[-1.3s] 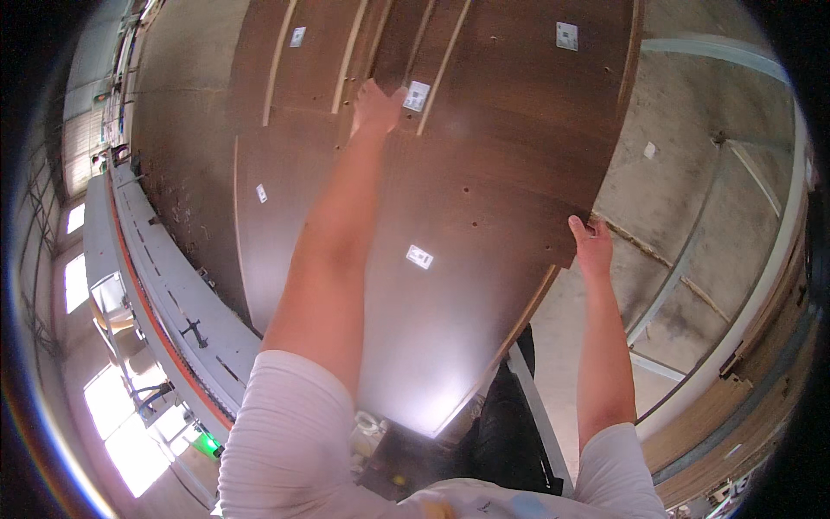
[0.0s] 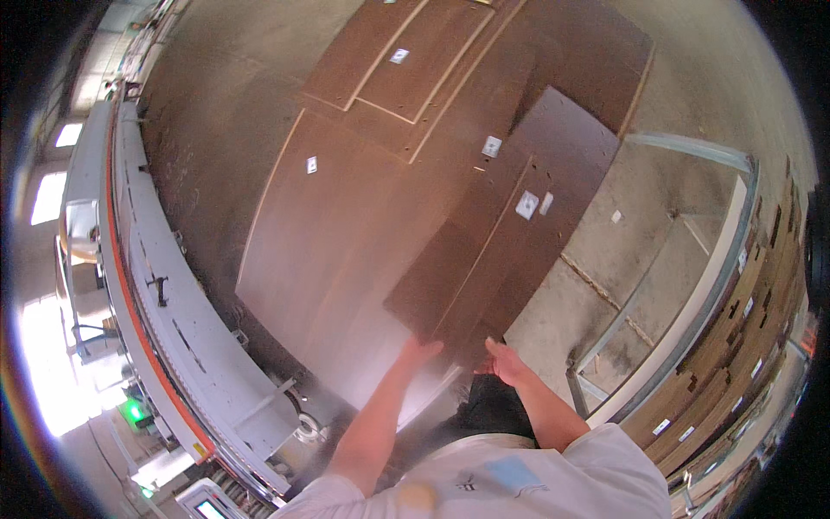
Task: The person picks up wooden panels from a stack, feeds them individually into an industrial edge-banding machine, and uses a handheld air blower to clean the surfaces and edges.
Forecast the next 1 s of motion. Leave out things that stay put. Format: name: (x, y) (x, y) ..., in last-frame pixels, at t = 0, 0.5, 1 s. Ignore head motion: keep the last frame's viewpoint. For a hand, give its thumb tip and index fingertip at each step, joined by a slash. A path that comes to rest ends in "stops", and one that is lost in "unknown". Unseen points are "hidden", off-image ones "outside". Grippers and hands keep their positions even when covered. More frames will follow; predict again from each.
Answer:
wide brown wooden panel: (519, 234) (435, 381) (355, 458)
narrow brown wooden strip: (477, 247) (413, 403) (353, 466)
left hand: (442, 347)/(437, 333) (386, 472)/(377, 460) (379, 508)/(379, 501)
right hand: (493, 334)/(480, 340) (510, 342)/(496, 335) (378, 433)/(372, 423)

